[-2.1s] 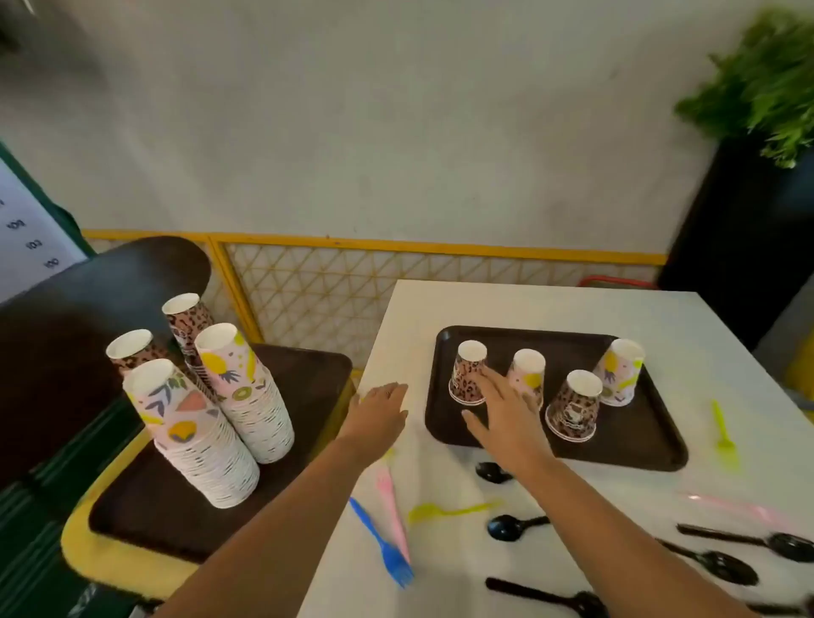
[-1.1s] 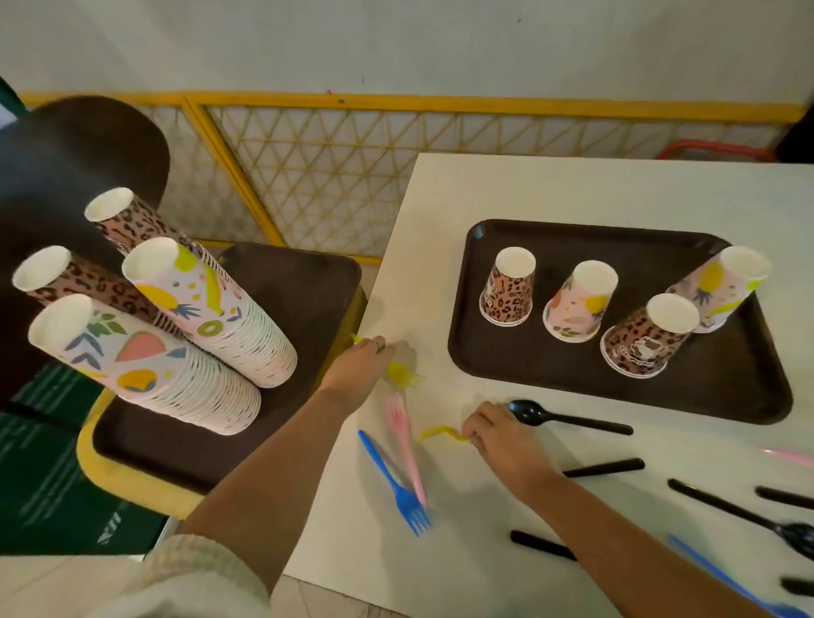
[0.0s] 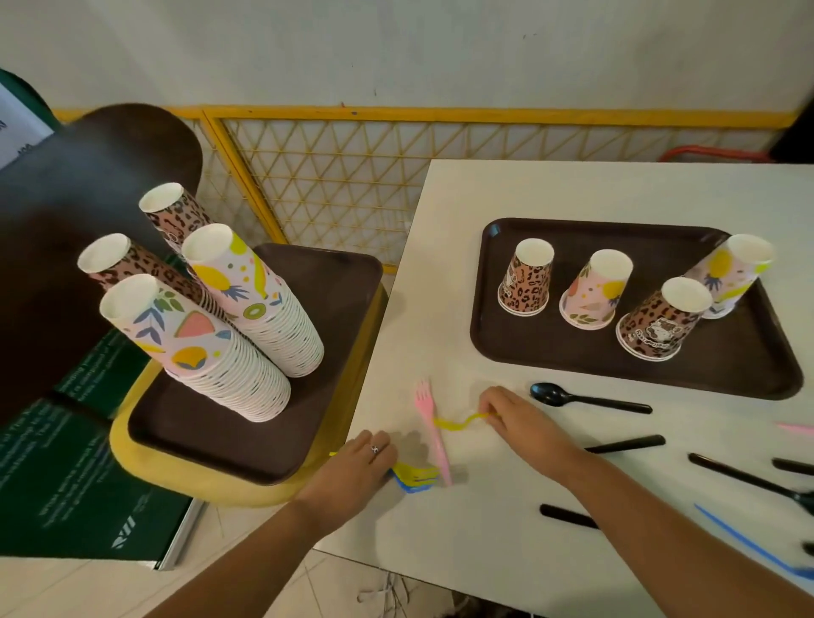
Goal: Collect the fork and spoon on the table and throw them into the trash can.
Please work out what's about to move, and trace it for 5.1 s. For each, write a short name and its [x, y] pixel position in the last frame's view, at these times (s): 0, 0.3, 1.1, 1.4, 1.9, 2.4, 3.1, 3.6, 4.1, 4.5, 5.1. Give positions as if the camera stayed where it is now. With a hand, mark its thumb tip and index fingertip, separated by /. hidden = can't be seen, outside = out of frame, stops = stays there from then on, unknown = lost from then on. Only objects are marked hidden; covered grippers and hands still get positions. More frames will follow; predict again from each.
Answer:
yellow plastic fork: [407, 471] [385, 442] [466, 409] [488, 392] [493, 408] [561, 440] [632, 487] [719, 422] [799, 445] [792, 482] outside
yellow plastic fork: [460, 422] [436, 392] [479, 419] [515, 405] [538, 424] [632, 459] [690, 502] [783, 438] outside outside outside
blue plastic fork: [408, 486] [400, 433] [472, 394] [493, 376] [526, 382] [626, 425] [690, 519] [781, 437] outside outside outside
pink plastic fork: [432, 429] [432, 431] [481, 411] [507, 407] [519, 414] [594, 459] [641, 509] hidden hidden hidden hidden
black plastic spoon: [618, 446] [618, 446] [618, 446] [596, 458] hidden hidden hidden hidden hidden hidden hidden
black plastic spoon: [588, 400] [588, 400] [588, 400] [588, 400] [577, 401] [578, 390] [789, 390] outside outside outside outside
black plastic spoon: [568, 516] [568, 516] [568, 516] [568, 516] [568, 516] [568, 516] [630, 522] [734, 445] hidden hidden hidden
black plastic spoon: [750, 479] [750, 479] [750, 479] [750, 479] [750, 479] [750, 479] [750, 479] [750, 479] [750, 479] [750, 479] outside
black plastic spoon: [808, 548] [808, 548] [808, 548] [808, 548] [808, 548] [808, 548] [808, 548] [808, 548] [808, 548] [808, 548] outside
blue plastic fork: [755, 544] [755, 544] [755, 544] [755, 544] [755, 544] [755, 544] [755, 544] [755, 544] [755, 544] outside outside
left hand: [387, 459]/[385, 459] [378, 445]/[367, 453] [499, 405]/[512, 421] [510, 397]/[519, 412] [530, 418]/[512, 406] [603, 468]/[604, 483] [636, 522]/[644, 465] [718, 451]/[699, 447] [799, 485]/[778, 453] [787, 500]/[776, 468] [805, 444]/[800, 429]
right hand: [482, 412]/[480, 412] [424, 436]/[455, 392] [501, 435]/[501, 423] [590, 444]/[566, 420] [603, 427]/[595, 410] [599, 404]/[591, 387] [773, 421]/[763, 420] outside outside outside outside

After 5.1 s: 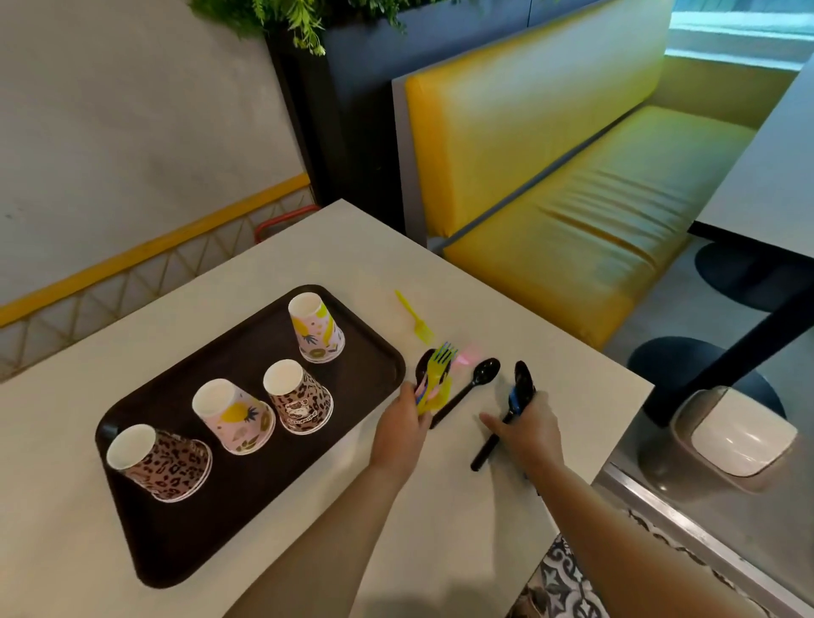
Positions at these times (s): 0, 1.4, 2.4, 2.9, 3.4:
yellow plastic fork: [435, 382] [455, 368] [443, 340] [563, 322] [763, 369]
yellow plastic fork: [436, 390] [455, 372] [444, 345] [565, 327] [765, 376]
blue plastic fork: [441, 361] [451, 354] [434, 328] [562, 295] [768, 346]
black plastic spoon: [521, 387] [447, 296] [474, 318] [623, 332] outside
black plastic spoon: [425, 368] [453, 340] hidden hidden hidden
blue plastic fork: [514, 401] [444, 281] [471, 294] [641, 311] outside
pink plastic fork: [463, 358] [473, 354] [458, 326] [584, 318] [782, 380]
yellow plastic fork: [415, 317] [415, 317] [524, 328] [600, 336] [810, 399]
left hand: [423, 407]/[417, 398] [454, 378]/[433, 362] [448, 351]/[443, 357] [580, 347]/[584, 361] [777, 398]/[784, 412]
right hand: [482, 414]/[518, 404] [451, 307]/[440, 313] [478, 330]/[472, 329] [593, 348]/[600, 355] [796, 412]/[789, 418]

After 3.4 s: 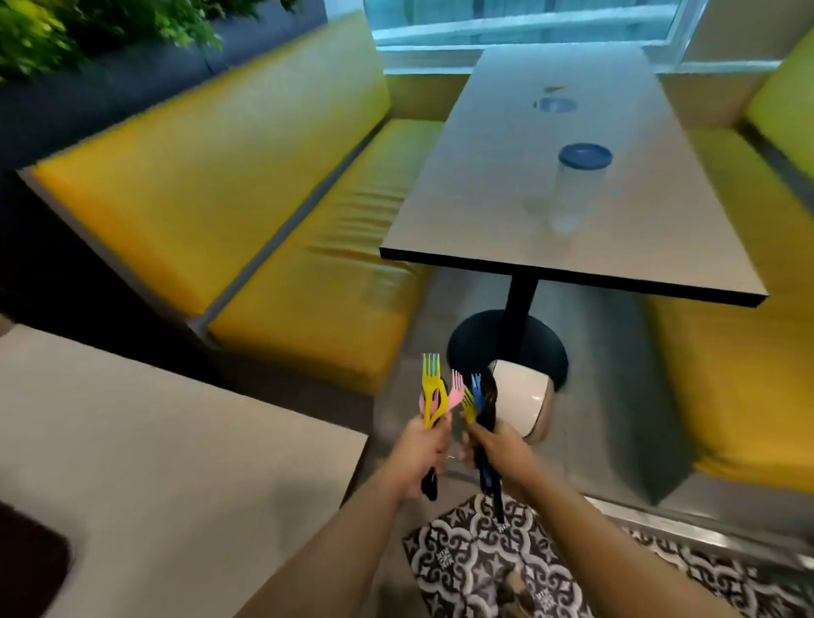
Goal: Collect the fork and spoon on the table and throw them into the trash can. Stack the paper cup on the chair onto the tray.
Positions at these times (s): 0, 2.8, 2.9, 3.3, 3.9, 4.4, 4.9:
right hand: [468, 421]/[463, 430] [479, 390]/[473, 386] [459, 386]/[449, 379] [329, 355]/[310, 339] outside unknown

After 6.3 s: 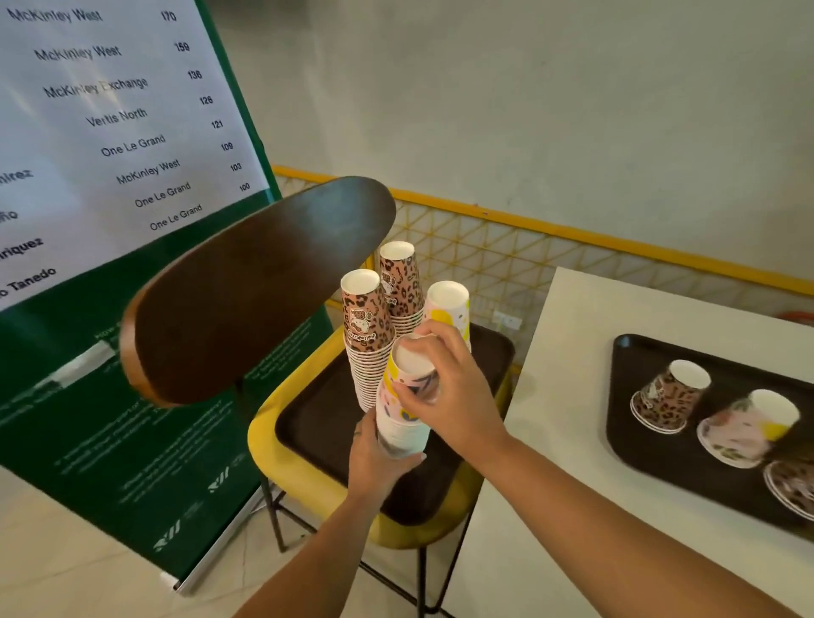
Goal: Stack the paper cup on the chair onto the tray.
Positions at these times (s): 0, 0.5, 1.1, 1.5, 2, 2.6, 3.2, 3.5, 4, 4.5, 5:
tall stack of fruit-print paper cups: [404, 401] [430, 405] [752, 432] outside outside outside outside outside outside outside outside
left hand: [426, 457]/[385, 403] [446, 456]/[413, 398] [775, 559]/[705, 455] outside outside outside outside outside outside outside outside
right hand: [394, 379]/[401, 340] [424, 390]/[439, 341] outside outside outside outside outside outside outside outside outside

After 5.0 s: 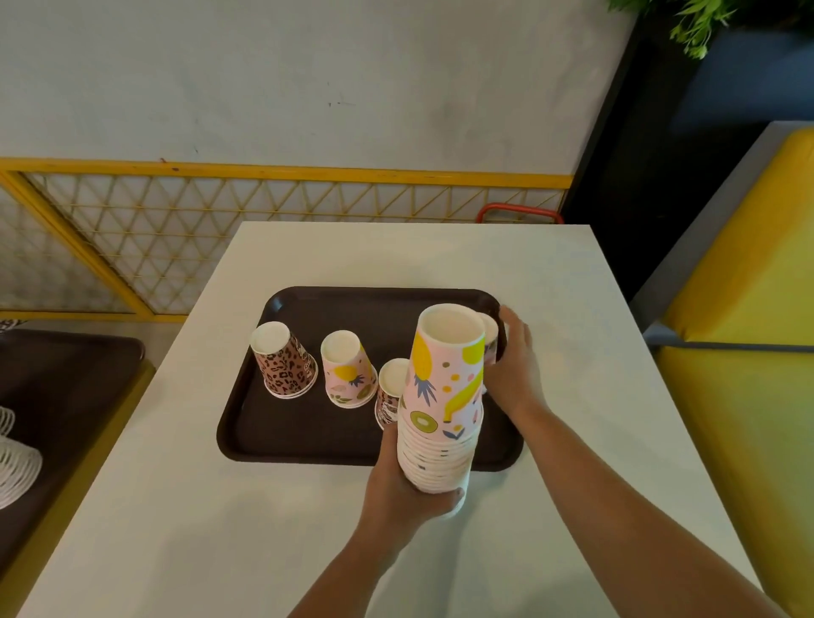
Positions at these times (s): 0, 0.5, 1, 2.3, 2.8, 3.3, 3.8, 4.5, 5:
tall stack of fruit-print paper cups: [441, 401] [463, 414] [458, 445] [469, 418] [472, 428] [468, 424] [454, 407] [460, 404] [475, 414]
few nested fruit-print paper cups: hidden [472, 370] [497, 326] hidden hidden hidden [487, 327] hidden hidden
few nested fruit-print paper cups: hidden hidden hidden [476, 379] [488, 360] [480, 357] [532, 245] [487, 312] hidden
left hand: [470, 492]/[423, 410] [483, 503]/[439, 417] [484, 505]/[443, 420] [493, 501]/[451, 413] [494, 499]/[455, 413] [491, 493]/[452, 411] [483, 492]/[438, 405] [488, 488]/[441, 400] [501, 499]/[456, 409]
right hand: [467, 342]/[499, 304] [464, 364]/[476, 310] [504, 300]/[520, 264] [464, 369]/[479, 316] [478, 340]/[497, 297] [471, 340]/[487, 295] [553, 210]/[568, 200] [508, 303]/[513, 285] [468, 368]/[486, 318]

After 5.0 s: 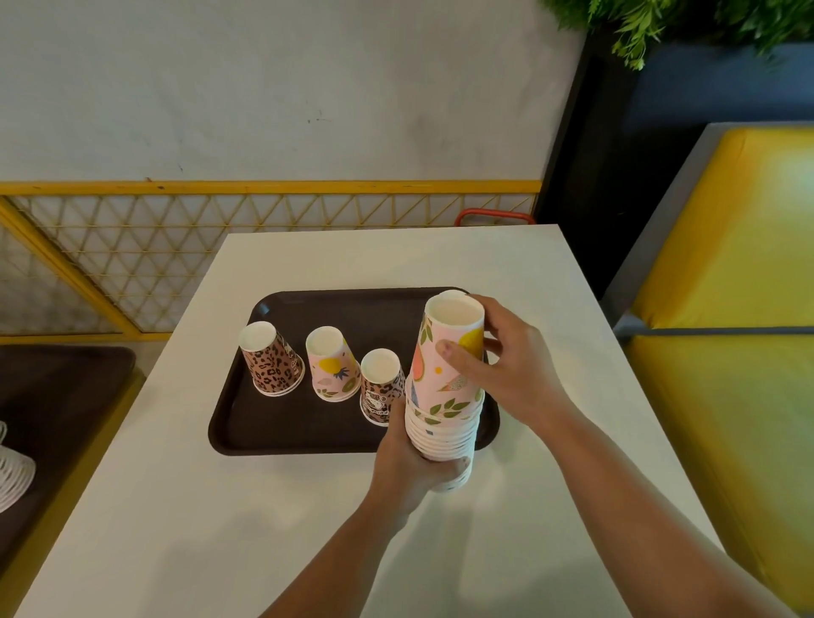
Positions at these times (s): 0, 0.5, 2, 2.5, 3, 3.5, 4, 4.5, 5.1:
tall stack of fruit-print paper cups: [445, 389] [446, 385] [433, 391] [439, 388] [437, 385] [434, 426] [425, 393] [425, 389] [436, 410]
few nested fruit-print paper cups: [448, 356] [450, 348] [450, 296] [450, 296] [450, 296] [450, 296] [450, 296] hidden hidden
few nested fruit-print paper cups: hidden hidden hidden [441, 358] [439, 355] [448, 323] [480, 233] [450, 296] [450, 296]
left hand: [474, 467]/[431, 390] [473, 465]/[431, 389] [465, 457]/[423, 388] [471, 457]/[424, 384] [470, 455]/[423, 381] [466, 455]/[423, 386] [457, 450]/[417, 384] [457, 444]/[415, 376] [470, 448]/[429, 378]
right hand: [434, 343]/[449, 299] [435, 335]/[452, 293] [437, 344]/[444, 301] [422, 354]/[444, 310] [420, 346]/[440, 301] [446, 303]/[458, 272] [493, 211]/[513, 196] [447, 299]/[479, 264] [430, 365]/[447, 319]

